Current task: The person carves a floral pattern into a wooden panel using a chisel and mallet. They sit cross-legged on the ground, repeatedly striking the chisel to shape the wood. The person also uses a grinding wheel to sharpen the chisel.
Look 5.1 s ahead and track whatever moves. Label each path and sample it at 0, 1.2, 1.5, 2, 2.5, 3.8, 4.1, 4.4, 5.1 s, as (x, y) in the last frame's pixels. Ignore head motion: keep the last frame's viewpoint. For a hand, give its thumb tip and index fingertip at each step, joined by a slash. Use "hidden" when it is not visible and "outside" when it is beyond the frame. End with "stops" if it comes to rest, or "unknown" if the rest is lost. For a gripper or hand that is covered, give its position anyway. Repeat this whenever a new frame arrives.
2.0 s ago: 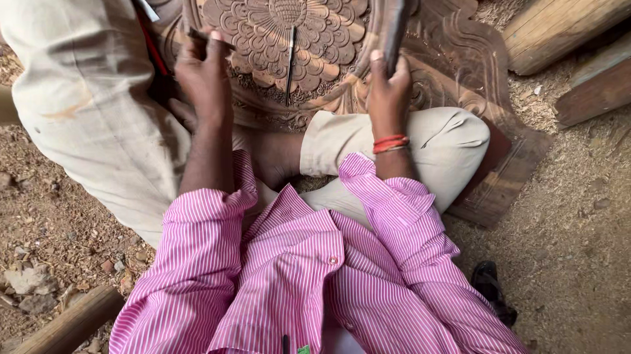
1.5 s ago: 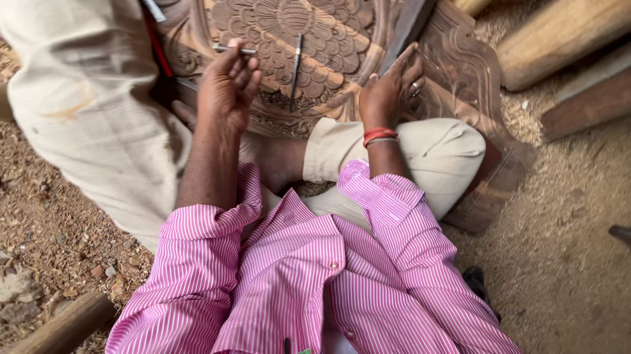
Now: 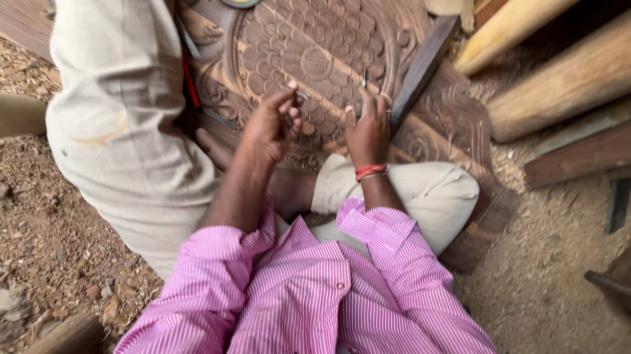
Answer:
short steel carving punch: (299, 95) (289, 52) (319, 82) (319, 91) (314, 88) (309, 84) (311, 83) (319, 83) (321, 84)
round tan grinding wheel: hidden (353, 41) (385, 83) (391, 100) (392, 94) (383, 101) (384, 97) (406, 87) (409, 91)
thin dark chisel: (364, 87) hidden hidden hidden hidden hidden hidden (354, 123) (354, 123)
left hand: (291, 84)/(296, 92) (273, 47)/(276, 38) (310, 73)/(312, 59) (314, 84)/(310, 67) (313, 83)/(301, 64) (308, 73)/(298, 50) (308, 75)/(300, 51) (306, 76)/(312, 56) (311, 73)/(323, 59)
right hand: (349, 107)/(361, 87) (342, 74)/(347, 51) (360, 113)/(377, 87) (365, 128)/(387, 101) (370, 127)/(395, 99) (375, 130)/(404, 96) (373, 124)/(405, 90) (395, 119)/(428, 86) (393, 124)/(409, 94)

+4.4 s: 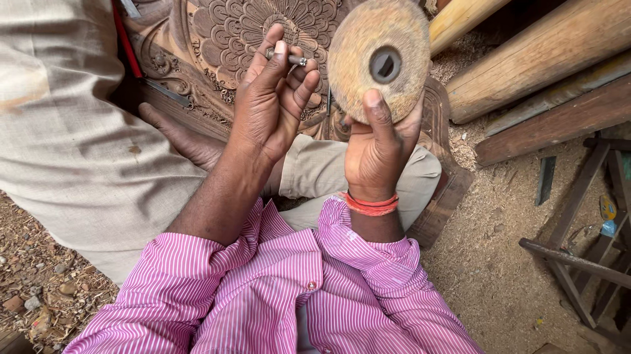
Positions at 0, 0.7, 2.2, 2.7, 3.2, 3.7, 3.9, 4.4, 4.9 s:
short steel carving punch: (287, 58) (289, 59) (294, 65) (299, 66) (308, 75) (305, 73) (308, 77) (305, 79) (310, 78)
round tan grinding wheel: (382, 63) (383, 68) (376, 67) (383, 67) (396, 61) (391, 61) (394, 62) (389, 65) (394, 56)
left hand: (275, 48)/(278, 27) (280, 45)/(290, 31) (299, 59)/(286, 26) (313, 62)/(289, 26) (317, 69)/(295, 44) (314, 67)/(295, 48) (318, 70)/(296, 52) (314, 69)/(293, 52) (318, 70)/(300, 56)
right hand: (372, 96)/(401, 64) (368, 102)/(382, 71) (346, 97)/(349, 81) (357, 97)/(355, 86) (365, 94)/(361, 84) (363, 97)/(366, 85) (364, 96)/(362, 88) (363, 98)/(364, 90) (369, 92)/(372, 80)

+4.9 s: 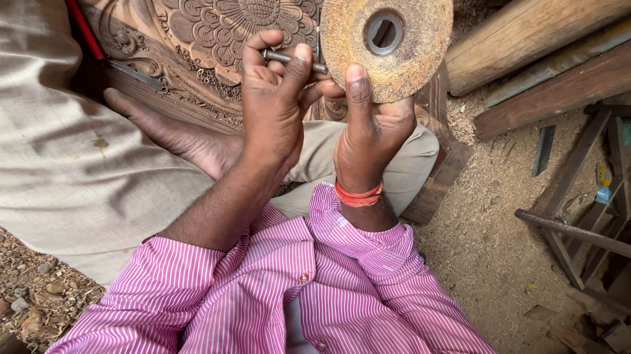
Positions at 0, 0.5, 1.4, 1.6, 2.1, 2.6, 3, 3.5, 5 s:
short steel carving punch: (294, 61) (294, 63) (289, 71) (292, 69) (296, 69) (292, 69) (294, 71) (294, 71) (303, 74)
round tan grinding wheel: (385, 34) (382, 40) (376, 45) (379, 41) (380, 32) (381, 38) (380, 39) (377, 34) (386, 39)
left hand: (301, 52)/(281, 35) (302, 54)/(283, 35) (302, 59)/(277, 47) (300, 59)/(276, 48) (305, 60)/(279, 50) (304, 59)/(277, 49) (308, 62)/(282, 53) (307, 65)/(281, 56) (291, 46)/(306, 39)
right hand: (359, 76)/(362, 62) (356, 78)/(361, 66) (350, 77)/(351, 66) (350, 79)/(351, 68) (350, 77)/(354, 68) (350, 76)/(353, 66) (350, 76)/(345, 73) (345, 73)/(343, 70) (350, 81)/(345, 69)

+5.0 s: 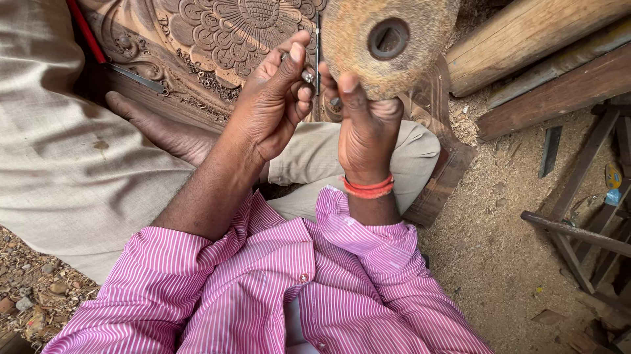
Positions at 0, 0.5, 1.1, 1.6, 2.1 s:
short steel carving punch: (305, 74) (305, 82) (296, 78) (312, 62) (316, 63)
round tan grinding wheel: (389, 38) (348, 45) (362, 41) (381, 56) (379, 56)
left hand: (293, 45)/(308, 38) (293, 46)/(313, 68) (266, 56)/(303, 90) (307, 70)/(320, 59) (310, 69)/(321, 50)
right hand: (352, 81)/(347, 69) (321, 77)/(320, 72) (334, 80)/(324, 73) (346, 93)/(339, 80) (344, 94)/(340, 79)

